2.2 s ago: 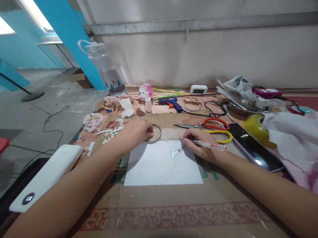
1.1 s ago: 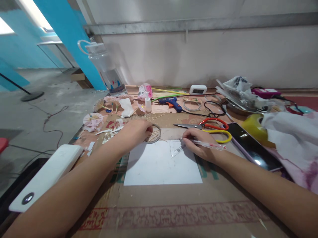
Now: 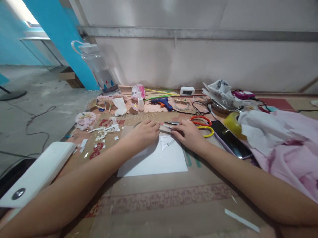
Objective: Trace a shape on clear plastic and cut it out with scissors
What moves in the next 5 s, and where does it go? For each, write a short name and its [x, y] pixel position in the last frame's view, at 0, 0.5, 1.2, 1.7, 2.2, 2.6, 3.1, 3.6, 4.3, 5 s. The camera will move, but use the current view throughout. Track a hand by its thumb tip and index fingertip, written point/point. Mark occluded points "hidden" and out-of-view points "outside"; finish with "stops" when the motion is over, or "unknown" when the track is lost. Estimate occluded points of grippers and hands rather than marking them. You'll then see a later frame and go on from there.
scissors with yellow and red handles: [198, 126] [198, 126] [198, 126] [188, 124] [202, 127] [191, 123] [194, 122] [194, 122] [194, 122] [190, 124]
clear pen: [167, 130] [174, 133] [174, 133] [174, 133] [174, 133] [174, 133] [165, 130] [167, 120] [173, 116] [184, 109]
left hand: [155, 135]/[154, 135] [175, 133]/[172, 140] [177, 131]/[175, 134] [161, 113]/[161, 112] [162, 114]/[163, 111] [159, 115]/[161, 114] [152, 121]/[152, 124] unknown
right hand: [172, 131]/[171, 130] [188, 127]/[181, 123] [187, 125]/[183, 124] [197, 129]/[188, 119] [188, 136]/[187, 126] [193, 127]/[188, 118] [177, 136]/[178, 134] [179, 129]/[178, 129] [197, 114]/[195, 115] [195, 130]/[185, 119]

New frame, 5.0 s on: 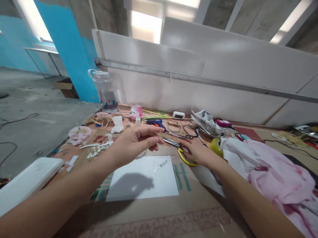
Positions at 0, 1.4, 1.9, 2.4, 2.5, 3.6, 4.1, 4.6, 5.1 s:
scissors with yellow and red handles: [181, 147] hidden hidden hidden [179, 162] hidden [178, 164] [174, 169] [174, 172]
small thin bamboo stick: [159, 136] [163, 140] [165, 144] [165, 144] [165, 144] [155, 132] [153, 132] [157, 138] [161, 147]
left hand: [159, 139]/[163, 131] [161, 142]/[163, 146] [162, 146]/[165, 150] [161, 147]/[166, 151] [162, 147]/[165, 152] [156, 135]/[159, 123] [155, 132]/[159, 125] [157, 141]/[163, 127] [161, 153]/[168, 144]

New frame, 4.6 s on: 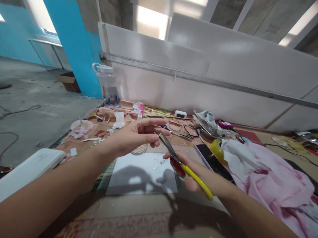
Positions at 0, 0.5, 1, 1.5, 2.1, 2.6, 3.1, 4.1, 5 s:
scissors with yellow and red handles: [181, 164] [182, 167] [183, 168] [183, 168] [183, 169] [182, 168] [181, 147] [186, 143] [183, 146]
small thin bamboo stick: [160, 135] [164, 144] [166, 150] [166, 151] [165, 152] hidden hidden hidden hidden
left hand: [160, 138]/[167, 125] [164, 150]/[171, 141] [166, 155]/[175, 146] [165, 156]/[175, 147] [166, 157]/[175, 149] [164, 155]/[172, 147] [138, 137]/[145, 138] [134, 147]/[136, 150] [144, 141]/[143, 143]
right hand: [182, 190]/[165, 161] [184, 180]/[167, 167] [182, 180]/[166, 166] [181, 182]/[166, 167] [183, 183]/[166, 168] [177, 179]/[167, 169] [173, 151]/[171, 147] [180, 141]/[176, 140] [175, 147]/[173, 143]

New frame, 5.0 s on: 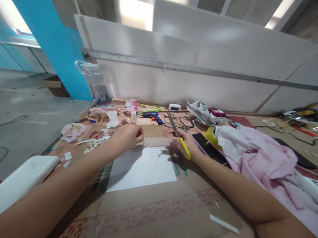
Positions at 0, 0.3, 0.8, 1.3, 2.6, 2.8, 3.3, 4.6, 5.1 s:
scissors with yellow and red handles: [178, 136] [172, 144] [171, 142] [174, 142] [173, 147] [173, 148] [174, 145] [177, 148] [177, 147]
small thin bamboo stick: hidden hidden hidden [154, 129] [159, 134] [160, 134] [160, 132] [162, 134] [162, 134]
left hand: [139, 136]/[139, 138] [136, 139]/[135, 141] [140, 132]/[145, 130] [154, 132]/[156, 134] [157, 135]/[160, 139] [157, 135]/[160, 139] [157, 133]/[161, 138] [157, 136]/[163, 141] [159, 136]/[164, 141]
right hand: [170, 138]/[168, 134] [164, 147]/[164, 139] [165, 146]/[164, 138] [167, 145]/[166, 137] [165, 153]/[163, 146] [166, 153]/[163, 146] [170, 151]/[163, 145] [173, 154]/[164, 147] [174, 157]/[164, 146]

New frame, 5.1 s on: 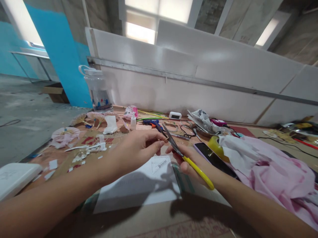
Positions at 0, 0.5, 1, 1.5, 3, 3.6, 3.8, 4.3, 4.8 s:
scissors with yellow and red handles: [182, 155] [182, 156] [185, 146] [182, 153] [181, 161] [180, 161] [181, 161] [182, 150] [183, 148]
small thin bamboo stick: [165, 140] [166, 141] [160, 134] [156, 129] [163, 143] [163, 143] hidden hidden hidden
left hand: [163, 142]/[168, 149] [160, 144]/[166, 150] [160, 137]/[162, 136] [158, 132]/[159, 123] [162, 145]/[167, 140] [163, 146]/[169, 140] [162, 147]/[168, 141] [137, 137]/[142, 138] [130, 144]/[133, 145]
right hand: [180, 167]/[166, 155] [178, 164]/[168, 156] [181, 152]/[171, 145] [176, 164]/[168, 152] [181, 171]/[165, 161] [179, 172]/[165, 162] [180, 171]/[166, 164] [172, 153]/[169, 150] [177, 146]/[173, 144]

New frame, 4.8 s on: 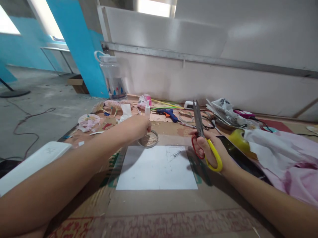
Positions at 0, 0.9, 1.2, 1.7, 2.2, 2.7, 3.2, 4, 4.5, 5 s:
scissors with yellow and red handles: [203, 139] [201, 142] [201, 143] [199, 149] [199, 149] [200, 150] [199, 149] [199, 152] [208, 137] [210, 139]
small thin bamboo stick: hidden hidden [179, 124] [181, 124] [181, 125] [182, 126] [181, 120] [182, 124] [186, 113] [188, 113]
left hand: [145, 132]/[148, 134] [159, 132]/[158, 135] [177, 127]/[175, 132] [178, 126]/[176, 133] [178, 127]/[175, 139] [181, 129]/[177, 140] [184, 126]/[181, 133] [180, 128]/[177, 128] [186, 116]/[182, 123] [187, 117]/[185, 118]

